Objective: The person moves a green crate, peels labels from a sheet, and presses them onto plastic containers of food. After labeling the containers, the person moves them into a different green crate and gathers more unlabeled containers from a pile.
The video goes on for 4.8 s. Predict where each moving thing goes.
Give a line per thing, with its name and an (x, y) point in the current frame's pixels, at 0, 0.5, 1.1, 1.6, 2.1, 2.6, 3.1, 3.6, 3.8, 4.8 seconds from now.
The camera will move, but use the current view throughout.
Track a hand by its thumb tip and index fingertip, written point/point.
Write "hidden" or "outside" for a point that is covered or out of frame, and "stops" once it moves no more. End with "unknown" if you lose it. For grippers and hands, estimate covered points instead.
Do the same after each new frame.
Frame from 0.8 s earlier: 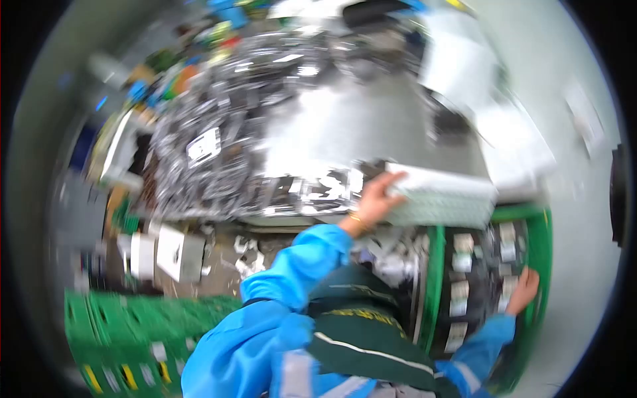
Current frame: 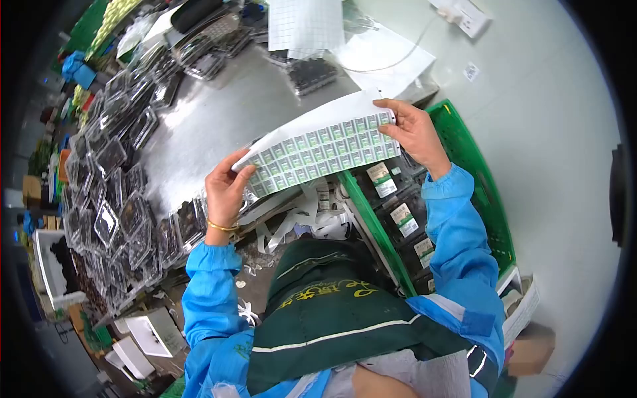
sheet of small green labels: (318, 147) (348, 210) (363, 249) (371, 258) (389, 264) (389, 261) (394, 267) (403, 273) (395, 274) (392, 294)
small green sticker: hidden hidden (429, 249) (463, 214) (478, 218) stops
small green sticker: hidden hidden hidden hidden (426, 266) (439, 261) (480, 249) (489, 248) stops
small green sticker: hidden hidden hidden hidden hidden hidden hidden (422, 271) (419, 271) (459, 275)
left hand: (251, 168)/(246, 152) (247, 194)/(245, 196) (311, 221)/(307, 221) (329, 227)/(325, 225) (354, 232)/(350, 229) (359, 223)/(356, 221) (368, 226)/(363, 225) (380, 236)/(376, 232) (376, 234)/(373, 231) (386, 251)/(384, 249)
right hand: (383, 127)/(376, 104) (420, 195)/(420, 194) (425, 251)/(426, 250) (464, 215)/(464, 213) (443, 241)/(441, 233) (442, 263)/(445, 259) (481, 250)/(483, 250) (471, 246)/(471, 241) (422, 276)/(422, 268) (455, 277)/(463, 277)

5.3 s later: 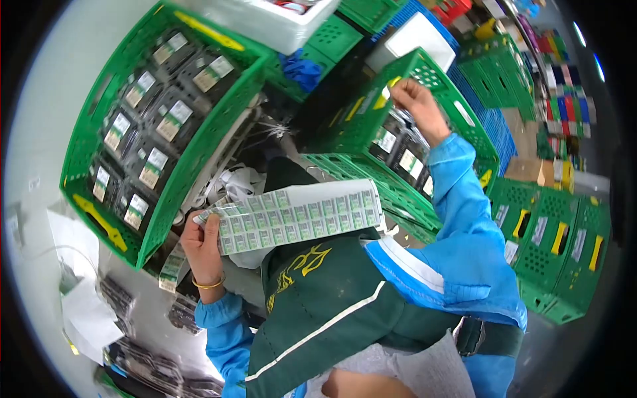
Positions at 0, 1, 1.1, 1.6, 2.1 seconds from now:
sheet of small green labels: (295, 217) (426, 220) (427, 219) (431, 225) (447, 234)
small green sticker: (386, 94) (396, 120) stops
small green sticker: hidden (435, 206) (436, 205) (428, 149) (429, 151)
left hand: (212, 215)/(214, 214) (405, 214)/(401, 217) (406, 211)/(403, 213) (404, 215)/(399, 215) (429, 214)/(425, 215)
right hand: (390, 90)/(391, 95) (439, 208)/(439, 202) (440, 208)/(441, 205) (430, 144)/(434, 138) (449, 180)/(448, 176)

